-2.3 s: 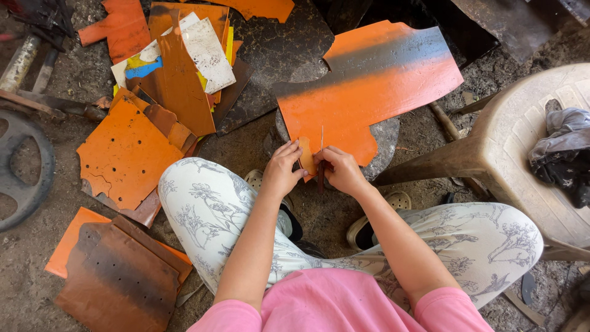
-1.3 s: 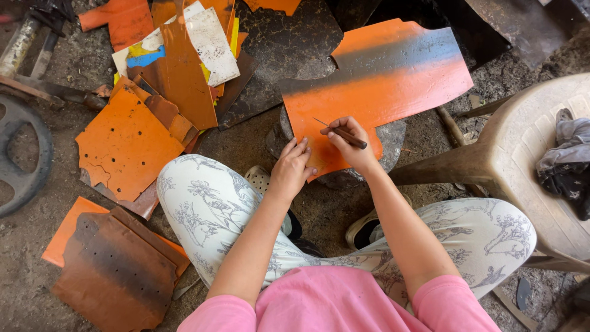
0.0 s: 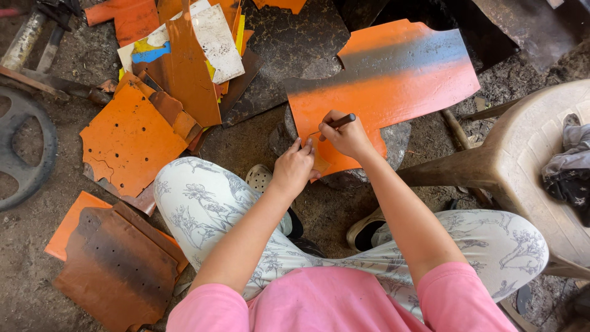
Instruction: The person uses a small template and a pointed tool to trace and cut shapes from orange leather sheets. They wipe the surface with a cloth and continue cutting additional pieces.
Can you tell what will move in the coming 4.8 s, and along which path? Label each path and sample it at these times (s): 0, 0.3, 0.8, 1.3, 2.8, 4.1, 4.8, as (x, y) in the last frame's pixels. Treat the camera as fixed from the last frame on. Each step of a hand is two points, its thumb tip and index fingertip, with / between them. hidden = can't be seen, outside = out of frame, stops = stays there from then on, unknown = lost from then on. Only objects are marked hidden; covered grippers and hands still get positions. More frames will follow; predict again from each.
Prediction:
pointed awl with dark handle: (334, 124) (342, 128) (346, 146) (351, 153) (349, 176) (332, 192) (351, 188)
small tan template piece: (313, 155) (316, 157) (316, 156) (317, 156) (317, 161) (326, 167) (324, 168)
left hand: (317, 178)/(312, 151) (317, 178)/(311, 150) (316, 174)/(312, 148) (313, 166)/(315, 146) (316, 175)/(311, 147) (316, 164)/(315, 157) (311, 158)/(312, 157)
right hand: (322, 126)/(325, 128) (329, 128)/(331, 131) (337, 141)/(337, 142) (339, 142)/(341, 147) (339, 170)/(340, 168) (317, 181)/(323, 180) (337, 182)/(343, 185)

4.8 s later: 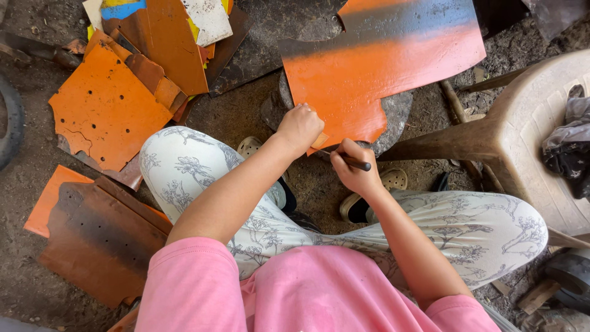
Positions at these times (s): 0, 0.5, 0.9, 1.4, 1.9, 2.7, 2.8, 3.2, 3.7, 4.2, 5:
pointed awl with dark handle: (348, 160) (395, 114) (344, 74) (328, 102) (321, 109) (325, 85) (325, 85) (325, 99) (325, 82) (326, 82) (325, 94)
small tan template piece: (319, 139) (317, 129) (316, 121) (322, 131) (321, 139) (317, 125) (317, 124) (316, 130) stops
left hand: (306, 129)/(306, 128) (318, 141)/(314, 138) (333, 144)/(332, 126) (349, 147)/(339, 126) (344, 154)/(337, 134) (334, 151)/(330, 138) (332, 150)/(330, 134) (333, 152)/(331, 139) (331, 152)/(329, 138) (332, 150)/(329, 137) (336, 151)/(331, 140)
right hand: (334, 153)/(339, 157) (374, 108)/(379, 107) (323, 74)/(330, 81) (307, 105)/(320, 115) (302, 115)/(312, 118) (306, 86)/(316, 94) (305, 86)/(316, 94) (304, 104)/(313, 111) (305, 84)/(315, 91) (306, 84)/(318, 93) (304, 100)/(315, 105)

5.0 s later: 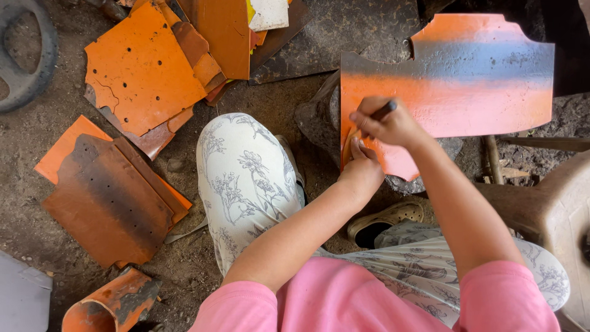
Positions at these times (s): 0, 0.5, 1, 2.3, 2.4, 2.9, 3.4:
pointed awl with dark handle: (376, 116) (376, 104) (382, 101) (398, 138) (396, 142) (389, 153) (387, 163)
left hand: (365, 171)/(362, 158) (361, 170)/(363, 155) (362, 169)/(362, 155) (348, 165)/(348, 159) (342, 167)/(340, 162) (348, 165)/(351, 152) (352, 163)/(349, 148)
right hand: (353, 117)/(362, 124) (356, 103)/(364, 111) (364, 97)/(371, 109) (386, 122)/(383, 133) (386, 125)/(382, 134) (383, 133)/(376, 143) (378, 138)/(374, 151)

